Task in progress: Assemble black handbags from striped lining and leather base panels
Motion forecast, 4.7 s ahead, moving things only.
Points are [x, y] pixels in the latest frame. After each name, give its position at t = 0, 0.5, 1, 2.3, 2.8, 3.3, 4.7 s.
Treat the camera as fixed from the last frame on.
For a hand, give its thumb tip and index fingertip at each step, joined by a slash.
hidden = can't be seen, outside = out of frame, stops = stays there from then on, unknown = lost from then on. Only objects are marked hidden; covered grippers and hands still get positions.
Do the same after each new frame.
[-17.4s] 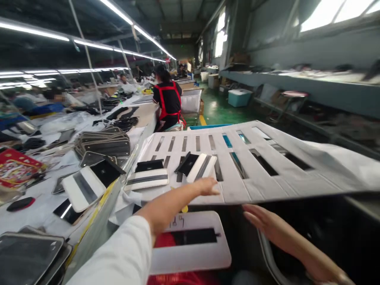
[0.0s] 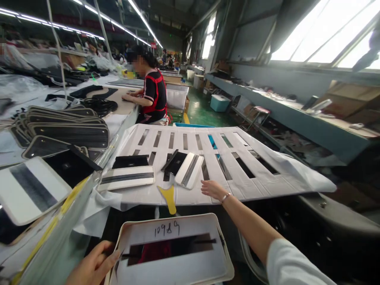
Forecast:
black handbag with white base frame: [171, 250] [171, 252] [173, 264] [167, 263] [165, 274] [173, 277] [170, 259]
white striped panel with black flap: [188, 169] [181, 158] [169, 139] [209, 199] [193, 214] [182, 235] [179, 237]
left hand: [118, 247]/[119, 251] [123, 253]/[118, 246] [116, 274]/[116, 261] [105, 281]/[113, 263] [105, 279]/[109, 272] [102, 278]/[112, 264] [106, 274]/[111, 266]

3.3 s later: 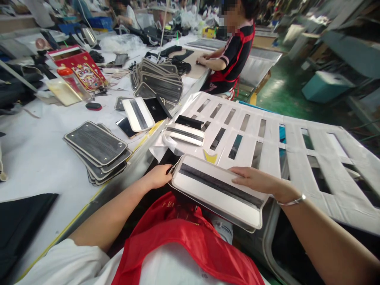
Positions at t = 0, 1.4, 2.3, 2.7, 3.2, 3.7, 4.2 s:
black handbag with white base frame: [211, 202] [212, 192] [206, 192] [215, 192] [218, 190] stops
white striped panel with black flap: [218, 190] [215, 186] [210, 187] [218, 187] [220, 187] stops
left hand: [172, 175]/[175, 173] [173, 174]/[175, 174] [178, 171]/[172, 172] [177, 168]/[172, 173] [177, 167]/[172, 174] [179, 163]/[175, 172] [182, 166]/[174, 169]
right hand: [232, 180]/[225, 176] [183, 190]/[180, 174] [187, 192]/[184, 173] [184, 187]/[180, 172] stops

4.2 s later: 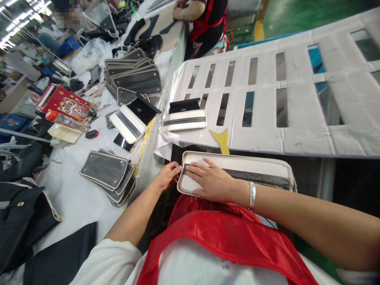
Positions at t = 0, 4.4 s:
black handbag with white base frame: [236, 180] [226, 178]
white striped panel with black flap: [237, 176] [228, 172]
left hand: [183, 167]/[178, 170] [300, 198]/[302, 199]

